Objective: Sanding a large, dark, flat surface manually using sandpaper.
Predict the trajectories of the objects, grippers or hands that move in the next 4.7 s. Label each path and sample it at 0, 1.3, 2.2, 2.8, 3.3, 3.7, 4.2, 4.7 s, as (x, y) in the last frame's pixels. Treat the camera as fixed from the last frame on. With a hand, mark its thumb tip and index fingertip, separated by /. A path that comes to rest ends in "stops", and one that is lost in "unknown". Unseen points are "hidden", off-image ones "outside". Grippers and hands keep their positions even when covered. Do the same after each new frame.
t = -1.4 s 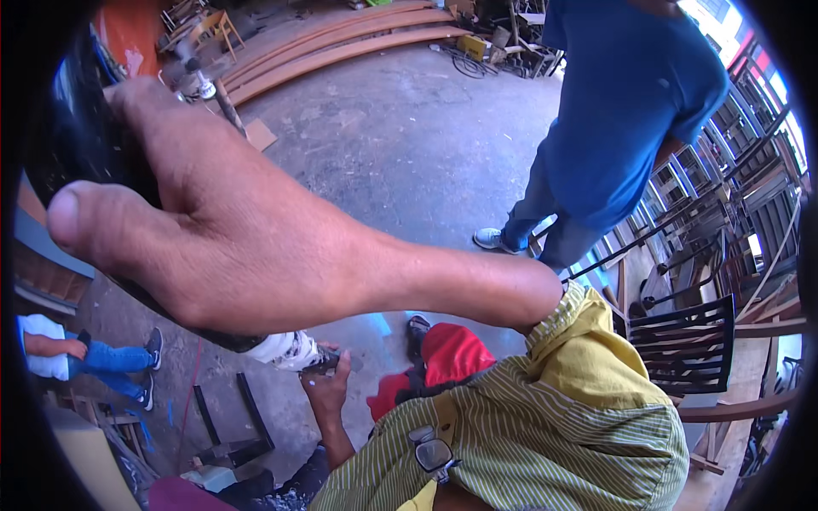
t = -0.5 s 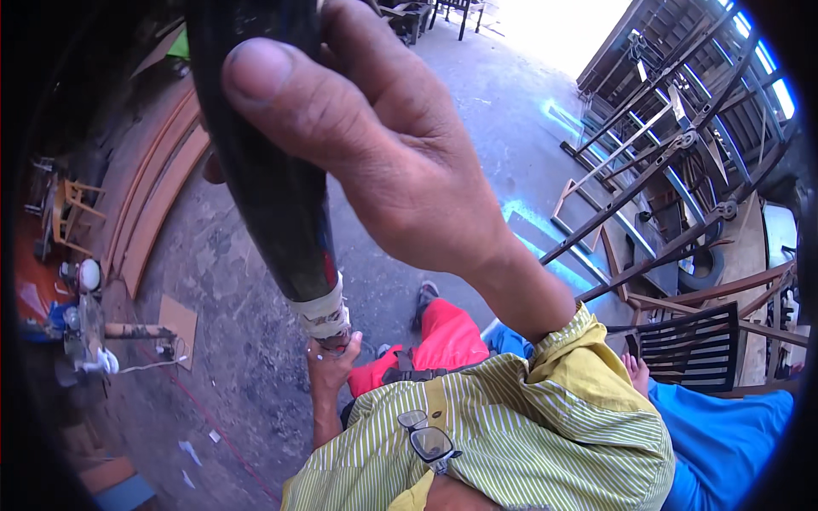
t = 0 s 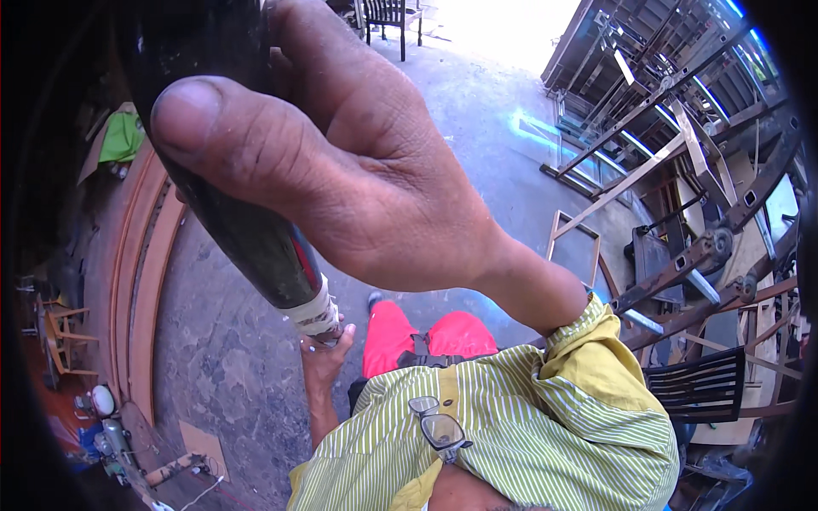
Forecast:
long black bar with white tape wrap: (311, 308) outside outside outside outside outside outside outside
left hand: (352, 332)/(338, 319) (432, 16)/(429, 13) outside outside outside outside outside outside
right hand: (214, 87)/(224, 41) outside outside outside outside outside outside outside

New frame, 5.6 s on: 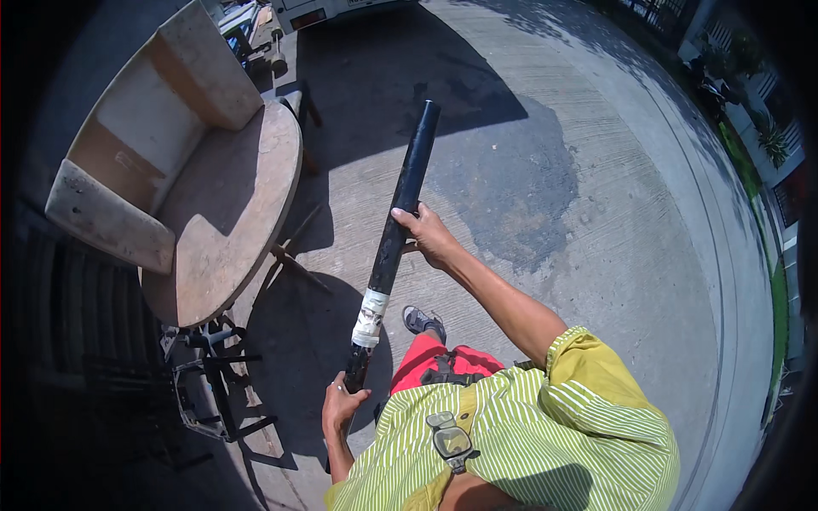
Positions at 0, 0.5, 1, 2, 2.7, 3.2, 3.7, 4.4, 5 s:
long black bar with white tape wrap: (371, 318) (356, 210) (336, 103) (288, 25) (255, 25) (233, 24) (221, 34) stops
left hand: (363, 391)/(347, 379) (349, 294)/(333, 284) (353, 161)/(343, 167) (300, 42)/(291, 50) (264, 31)/(259, 38) (238, 28)/(235, 33) (222, 37)/(221, 40) stops
right hand: (395, 209)/(399, 214) (380, 114)/(384, 125) (342, 37)/(340, 44) outside/(283, 2) (252, 9)/(251, 12) (232, 9)/(232, 12) (220, 23)/(220, 25) (223, 27)/(223, 30) (232, 22)/(231, 26)

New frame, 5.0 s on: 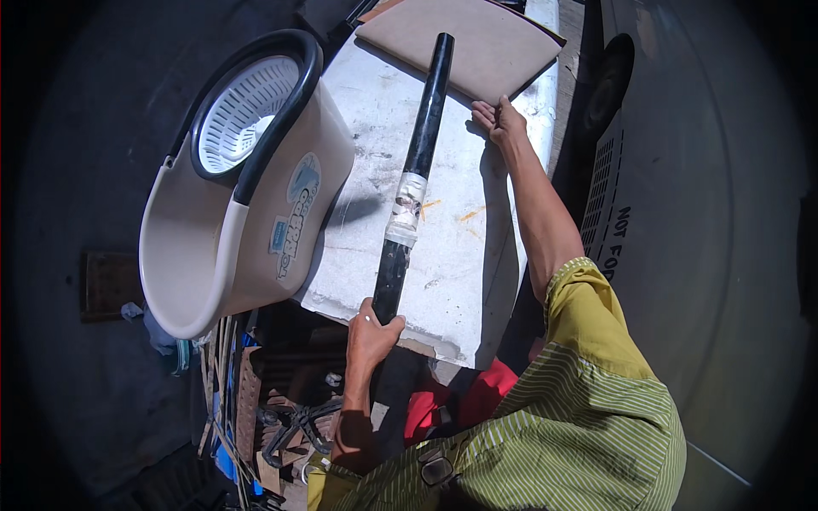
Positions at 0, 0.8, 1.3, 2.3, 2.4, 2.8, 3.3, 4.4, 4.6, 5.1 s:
long black bar with white tape wrap: (406, 211) (400, 147) (390, 150) (386, 168) (386, 168) (386, 168) (386, 168) hidden hidden hidden
left hand: (400, 318)/(382, 309) (397, 250)/(376, 240) (392, 245)/(360, 226) outside/(369, 495) outside outside outside (552, 444)/(533, 437) (553, 448)/(550, 436) (603, 456)/(603, 448)
right hand: (503, 96)/(491, 102) (509, 109)/(503, 108) (519, 193)/(509, 186) (484, 312)/(472, 302) (471, 338)/(461, 331) (493, 397)/(492, 388) (512, 430)/(514, 427) (483, 503)/(476, 502) outside outside

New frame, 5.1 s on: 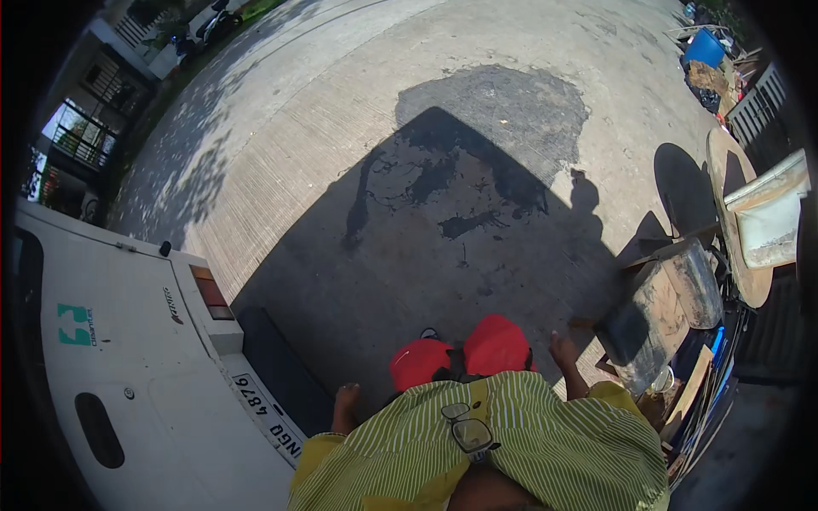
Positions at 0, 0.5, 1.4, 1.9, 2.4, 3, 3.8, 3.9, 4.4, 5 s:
left hand: (358, 384)/(356, 384) (426, 195)/(423, 197) (515, 36)/(513, 41) (537, 51)/(532, 54) (599, 33)/(597, 35) (651, 56)/(648, 58) (713, 100)/(713, 101) (711, 102)/(711, 103) (728, 113)/(728, 111) (769, 171)/(769, 172)
right hand: (552, 334)/(556, 347) (566, 267)/(568, 279) (594, 164)/(594, 167) (643, 92)/(643, 96) (651, 105)/(649, 107) (699, 109)/(700, 110) (716, 137)/(716, 137) (725, 141)/(725, 142) (745, 162)/(744, 161) (756, 186)/(756, 186)

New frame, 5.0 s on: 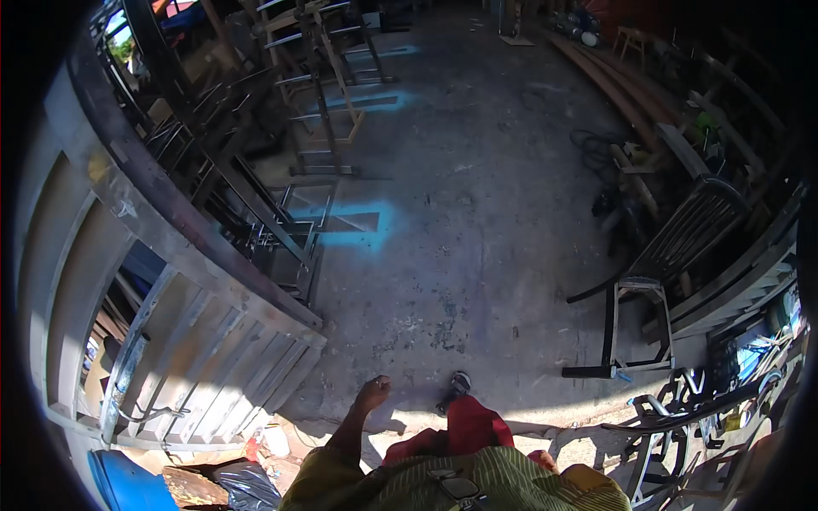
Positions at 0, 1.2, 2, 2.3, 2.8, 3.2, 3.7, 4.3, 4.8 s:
left hand: (387, 387)/(388, 383) (480, 150)/(479, 154) (426, 111)/(424, 117) (431, 69)/(430, 73) (420, 62)/(418, 67) (404, 46)/(403, 51) (391, 31)/(390, 35) (371, 36)/(371, 37) (345, 28)/(345, 29)
right hand: (527, 452)/(528, 454) (557, 276)/(556, 278) (513, 100)/(513, 105) (519, 113)/(520, 115) (482, 52)/(483, 56) (462, 40)/(463, 43) (460, 44)/(462, 46) (398, 18)/(398, 20) (407, 33)/(408, 35)

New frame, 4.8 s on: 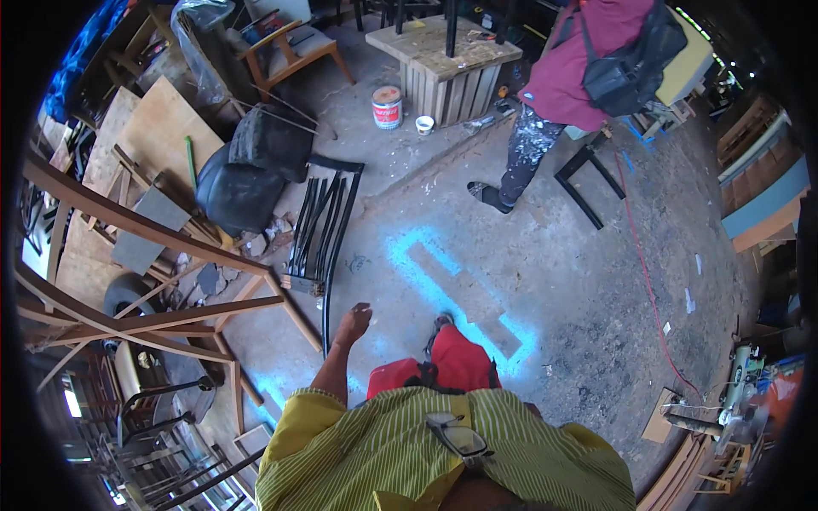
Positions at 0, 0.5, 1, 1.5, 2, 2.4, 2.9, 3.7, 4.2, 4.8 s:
left hand: (364, 317)/(366, 316) (355, 354)/(353, 353) (308, 220)/(307, 225) (336, 185)/(336, 193) (331, 114)/(332, 124) (313, 85)/(314, 94) (295, 102)/(295, 111) (293, 42)/(292, 49) (299, 23)/(300, 29) (334, 7)/(335, 13)
right hand: (509, 410)/(508, 409) (511, 254)/(513, 261) (451, 177)/(453, 183) (404, 69)/(404, 73) (372, 45)/(378, 39) (375, 58)/(387, 47) (373, 54)/(388, 47) (375, 57)/(383, 62) (357, 25)/(358, 28) (393, 21)/(391, 24)

